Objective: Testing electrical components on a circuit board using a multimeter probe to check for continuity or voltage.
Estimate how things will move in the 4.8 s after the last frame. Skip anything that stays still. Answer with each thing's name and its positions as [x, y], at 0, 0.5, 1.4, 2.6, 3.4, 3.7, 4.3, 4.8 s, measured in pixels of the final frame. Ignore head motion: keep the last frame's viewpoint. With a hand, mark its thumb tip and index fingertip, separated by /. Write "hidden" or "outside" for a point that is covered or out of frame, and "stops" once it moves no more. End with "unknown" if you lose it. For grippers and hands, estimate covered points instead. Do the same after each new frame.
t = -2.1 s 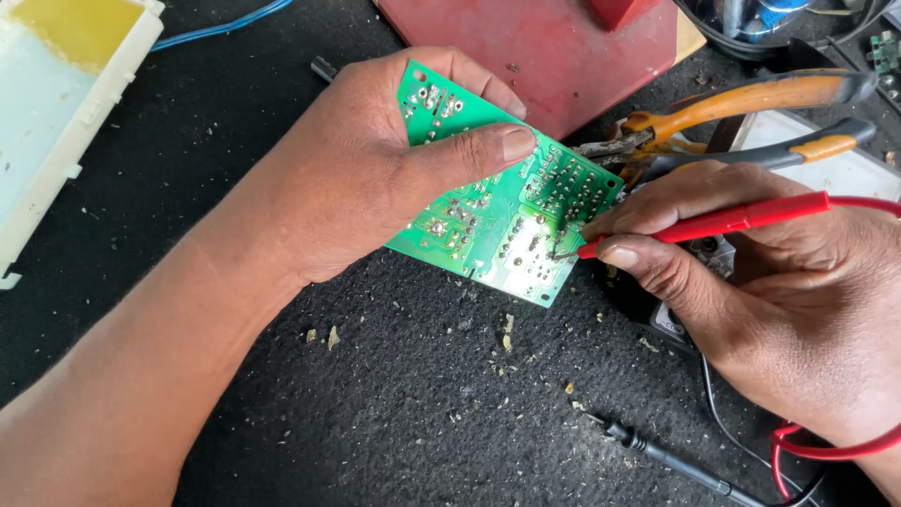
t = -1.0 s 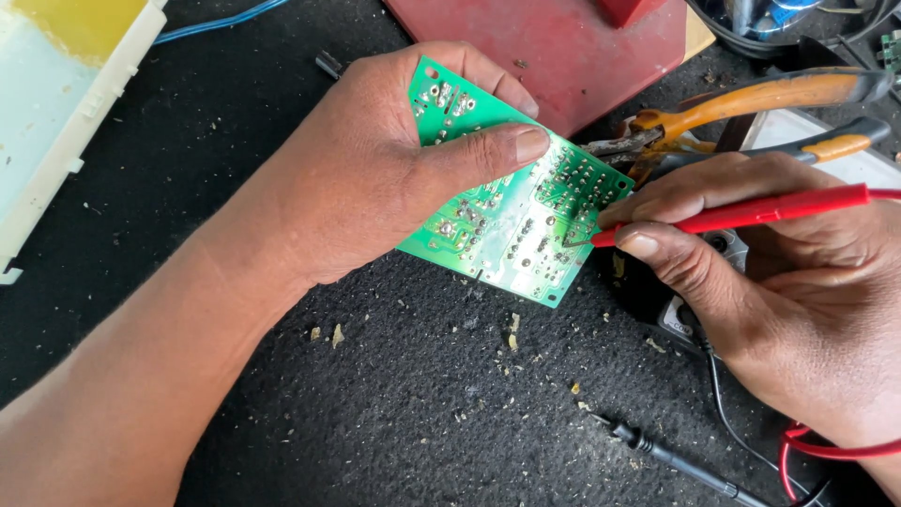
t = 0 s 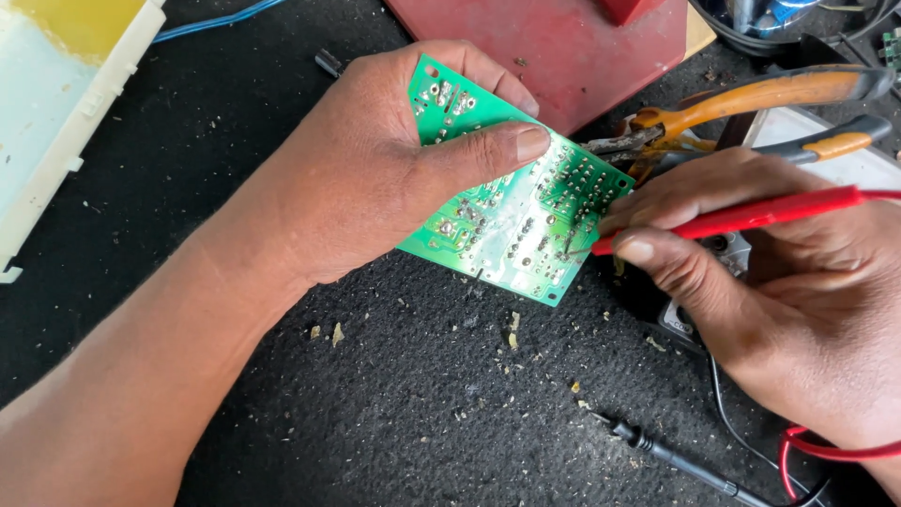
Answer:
red multimeter probe: [726, 221] [727, 222] [720, 227] [758, 196] [756, 199] [743, 202] stops
right hand: [623, 240]/[634, 225] [627, 243]/[640, 224] [620, 247]/[625, 230] [655, 212]/[665, 203] [659, 218]/[670, 213] [645, 219]/[657, 209] [647, 212]/[660, 206] [644, 222]/[662, 214]

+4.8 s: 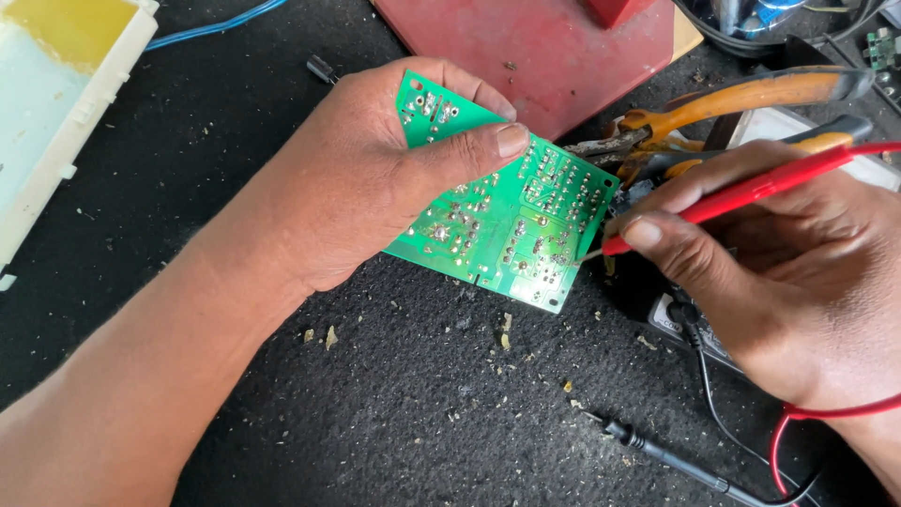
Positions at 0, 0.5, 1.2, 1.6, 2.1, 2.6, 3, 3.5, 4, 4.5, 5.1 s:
red multimeter probe: [726, 200] [808, 143] [731, 200] [723, 210] [731, 221] [724, 209] [706, 231] [754, 174] [734, 206] [719, 250] [718, 245]
left hand: [523, 140]/[508, 128] [538, 162]/[526, 148] [525, 143]/[511, 134] [521, 142]/[507, 130] [525, 147]/[512, 135] [522, 142]/[507, 129] [519, 137]/[505, 128] [522, 140]/[509, 129] [518, 146]/[508, 139] [527, 142]/[514, 137] [532, 147]/[514, 129]
right hand: [633, 223]/[651, 215] [721, 138]/[729, 150] [638, 225]/[641, 218] [628, 231]/[626, 234] [639, 240]/[645, 231] [632, 236]/[644, 217] [621, 264]/[618, 244] [674, 177]/[655, 191] [666, 226]/[675, 194] [632, 264]/[639, 240] [624, 262]/[635, 224]

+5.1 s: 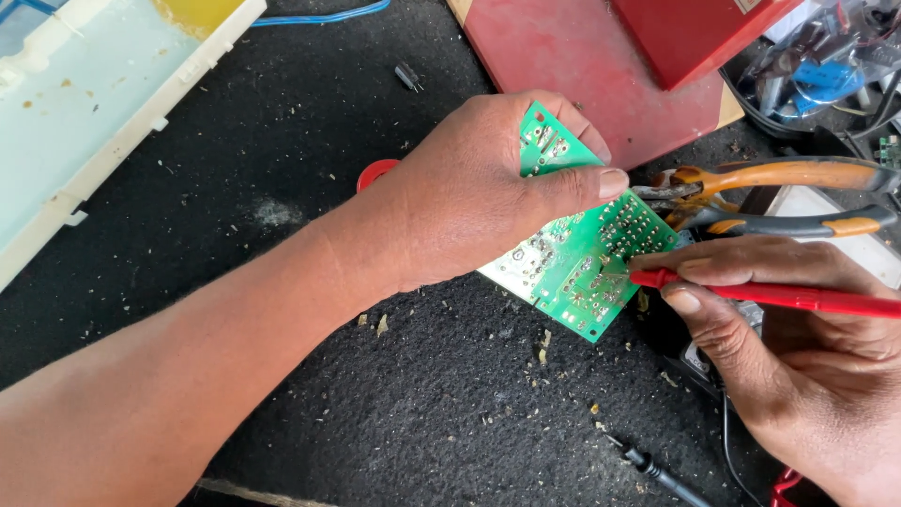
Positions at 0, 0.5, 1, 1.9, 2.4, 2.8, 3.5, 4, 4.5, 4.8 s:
green circuit board: [563, 223] [564, 224] [569, 226] [605, 244] stops
red multimeter probe: [771, 294] [764, 302] [754, 319] [754, 340] [748, 339] [750, 331] [740, 344] stops
left hand: [621, 180]/[596, 162] [622, 183]/[596, 165] [626, 140]/[596, 174] [641, 155]/[623, 197] [638, 157]/[615, 200] [639, 159]/[613, 200] [639, 159]/[614, 204] stops
right hand: [679, 297]/[695, 264] [671, 306]/[695, 281] [665, 327]/[665, 290] [668, 341]/[666, 310] [665, 345]/[653, 312] [667, 339]/[657, 298] [657, 349]/[659, 324] [665, 352]/[659, 321] [662, 350]/[657, 324] [657, 346]/[662, 317]

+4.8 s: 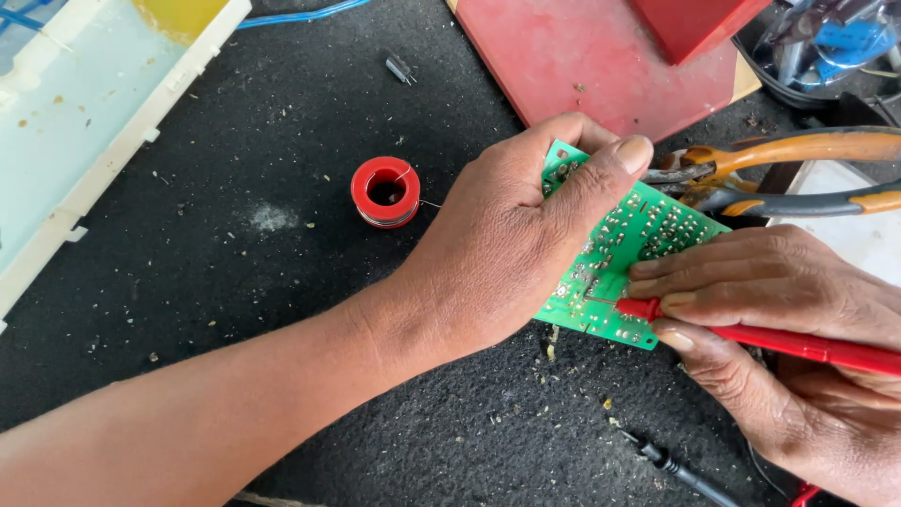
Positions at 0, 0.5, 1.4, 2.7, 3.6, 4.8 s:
red multimeter probe: [757, 337] [761, 336] [761, 331] [775, 340] [771, 338] [791, 319]
left hand: [636, 148]/[612, 198] [636, 151]/[614, 193] [639, 150]/[616, 193] [621, 114]/[635, 200] [623, 124]/[643, 201] [621, 114]/[652, 208]
right hand: [667, 343]/[671, 312] [670, 345]/[675, 309] [676, 334]/[674, 304] [687, 344]/[677, 319] [695, 344]/[673, 309] [706, 308]/[684, 288]

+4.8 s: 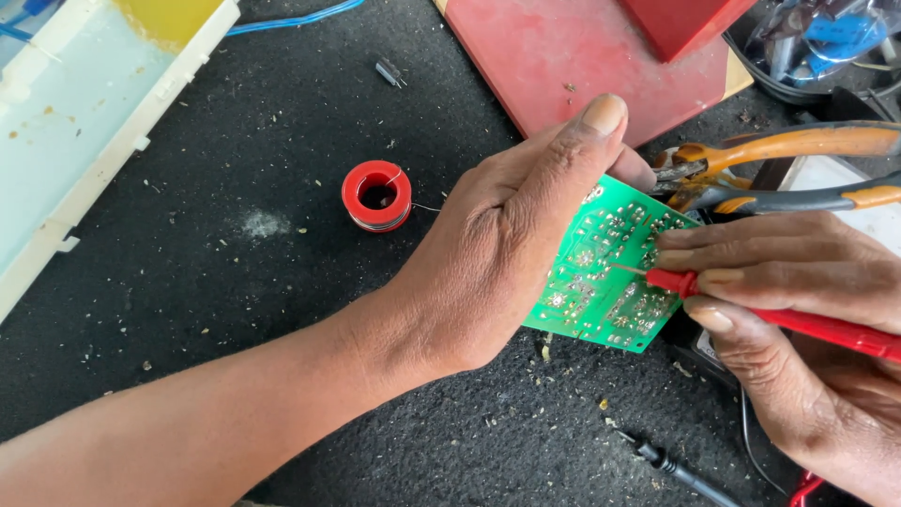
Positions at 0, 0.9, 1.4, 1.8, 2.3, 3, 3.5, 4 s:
red multimeter probe: [783, 317] [764, 337] [765, 338] [749, 346] [746, 346] [762, 329] [759, 333] [756, 336]
left hand: [603, 115]/[640, 208] [581, 100]/[627, 200] [587, 103]/[631, 198] [596, 113]/[635, 206] [593, 111]/[633, 198] [608, 118]/[643, 203] [606, 119]/[640, 204] [610, 128]/[642, 210]
right hand: [698, 308]/[677, 287] [687, 335]/[671, 297] [680, 335]/[644, 306] [684, 342]/[654, 317] [689, 346]/[662, 320] [683, 329]/[659, 294] [684, 342]/[665, 299] [681, 342]/[663, 304]

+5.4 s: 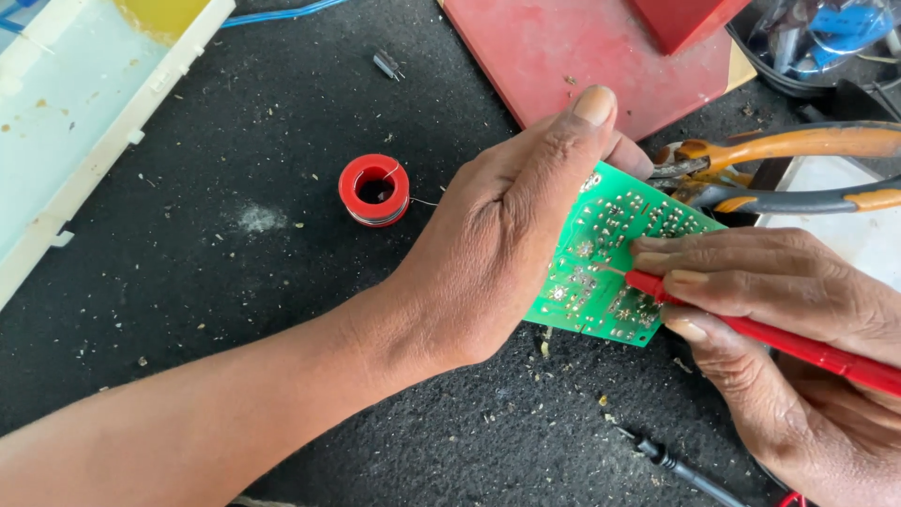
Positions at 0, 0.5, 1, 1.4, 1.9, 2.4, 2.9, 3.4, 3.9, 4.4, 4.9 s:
red multimeter probe: [762, 332] [759, 344] [758, 340] [760, 341] [748, 351] [747, 347] [755, 345] [752, 344] [743, 349] [743, 350] [728, 388]
left hand: [597, 101]/[633, 195] [608, 121]/[641, 202] [613, 118]/[641, 200] [605, 117]/[638, 201] [604, 115]/[634, 202] [606, 116]/[640, 202] [607, 118]/[637, 204] [608, 118]/[637, 203] [606, 120]/[638, 199] [591, 102]/[638, 198] [573, 101]/[629, 193]
right hand: [678, 325]/[669, 279] [672, 336]/[656, 297] [675, 333]/[662, 302] [677, 329]/[657, 304] [666, 345]/[657, 314] [669, 343]/[656, 308] [673, 342]/[662, 307] [671, 336]/[655, 303] [667, 345]/[657, 310] [668, 343]/[645, 308] [638, 373]/[645, 336]

